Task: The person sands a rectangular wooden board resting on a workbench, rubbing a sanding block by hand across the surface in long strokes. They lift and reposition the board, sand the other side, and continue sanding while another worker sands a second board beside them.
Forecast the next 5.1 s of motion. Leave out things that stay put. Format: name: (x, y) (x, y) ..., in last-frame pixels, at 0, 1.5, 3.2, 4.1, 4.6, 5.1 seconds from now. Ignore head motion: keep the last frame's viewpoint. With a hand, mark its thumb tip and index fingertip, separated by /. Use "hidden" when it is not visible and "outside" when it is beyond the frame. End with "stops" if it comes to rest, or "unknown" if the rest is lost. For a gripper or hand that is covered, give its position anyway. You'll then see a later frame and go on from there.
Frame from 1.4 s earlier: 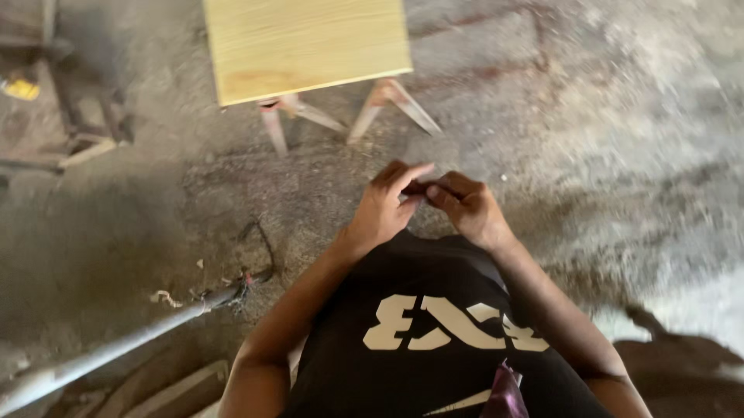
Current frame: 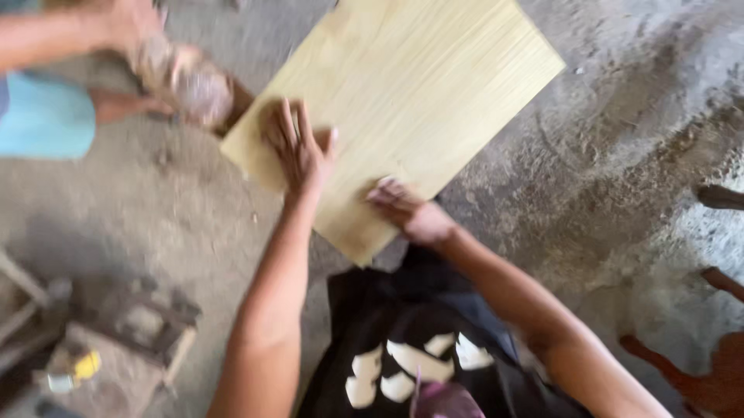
folded brown sandpaper: (384, 189) (529, 64) (373, 153) (378, 127) (384, 110) (425, 6)
left hand: (333, 132)/(299, 101) (344, 146)/(306, 117) (344, 149)/(308, 122) (349, 150)/(316, 124) (352, 151)/(315, 123) (350, 157)/(315, 128)
right hand: (405, 209)/(384, 192) (501, 87)/(506, 59) (388, 149)/(374, 126) (403, 86)/(403, 58) (387, 97)/(375, 67) (390, 47)/(387, 27)

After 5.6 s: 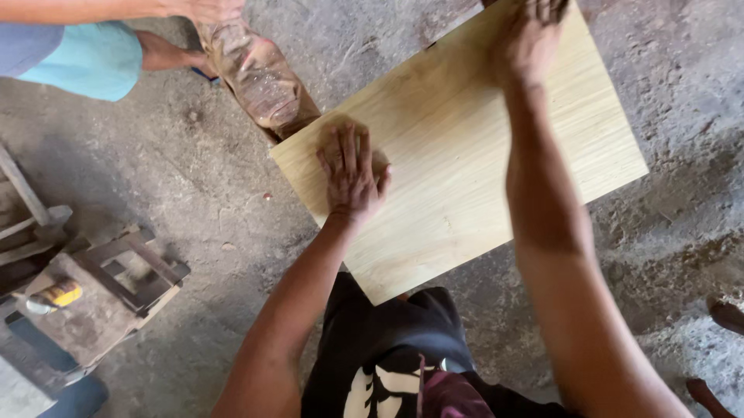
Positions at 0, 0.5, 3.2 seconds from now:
folded brown sandpaper: (544, 12) (490, 62) hidden
left hand: (390, 168)/(364, 127) (389, 168)/(362, 128) (387, 146)/(361, 111)
right hand: (468, 51)/(468, 3) (471, 84)/(492, 48) (681, 54)/(691, 34)

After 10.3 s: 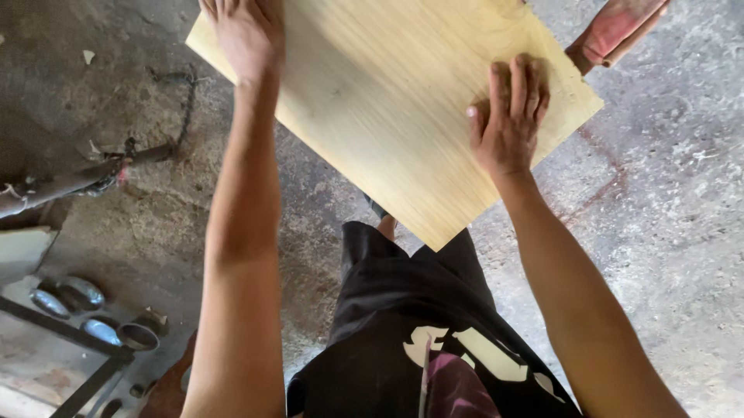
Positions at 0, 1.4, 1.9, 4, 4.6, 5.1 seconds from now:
folded brown sandpaper: hidden (351, 169) (316, 176) (515, 159) (559, 177) (545, 81)
left hand: (292, 15)/outside (341, 176)/(343, 164) (310, 173)/(315, 168) outside outside outside
right hand: (472, 110)/(496, 67) (469, 77)/(495, 38) (310, 184)/(321, 162) (501, 142)/(528, 120) (529, 133)/(564, 111) (513, 67)/(544, 24)

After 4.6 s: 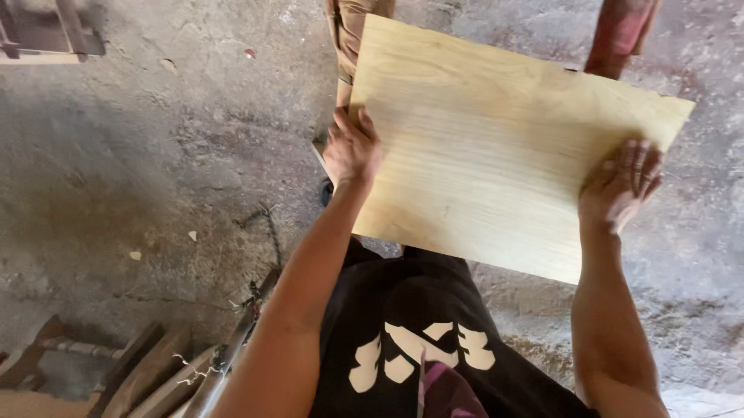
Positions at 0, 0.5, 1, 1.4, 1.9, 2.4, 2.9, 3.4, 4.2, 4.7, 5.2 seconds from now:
rectangular pale wooden board: (509, 149) (509, 149) (509, 149) (509, 149) (509, 149) (509, 149) (509, 149) (509, 149) (487, 193) (493, 295) (526, 201)
folded brown sandpaper: (635, 163) (571, 93) (482, 64) (412, 42) (506, 87) (488, 99) (458, 155) (437, 212) (468, 272) (635, 364) (725, 215)
left hand: (363, 109)/(341, 110) (362, 111)/(338, 111) (360, 109)/(337, 109) (361, 112)/(340, 113) (355, 106)/(335, 111) (358, 104)/(337, 110) (359, 102)/(338, 109) (379, 117)/(349, 101) (383, 238)/(398, 213) (339, 244)/(334, 249) (323, 172)/(292, 137)
right hand: (580, 137)/(603, 105) (533, 95)/(543, 53) unknown

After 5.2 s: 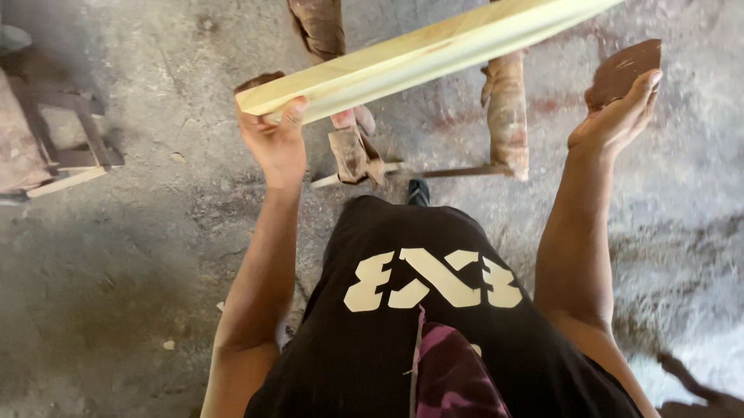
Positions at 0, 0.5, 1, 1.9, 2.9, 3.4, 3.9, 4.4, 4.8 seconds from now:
rectangular pale wooden board: (436, 49) (427, 39) (436, 79) (432, 95) stops
folded brown sandpaper: (625, 72) outside (562, 25) (437, 155) (427, 130) (464, 106) (514, 81) (538, 51) (532, 38)
left hand: (304, 100)/(277, 85) (299, 73)/(278, 90) (328, 95)/(298, 123) (373, 84)/(341, 46) (372, 90)/(337, 54) (375, 91)/(340, 56) (374, 91)/(340, 59) stops
right hand: (671, 70)/(668, 54) outside outside/(552, 22) (432, 165)/(434, 136) (425, 140)/(427, 113) (450, 111)/(457, 83) (479, 88)/(495, 62) (473, 68)/(493, 43) (450, 72)/(450, 34)

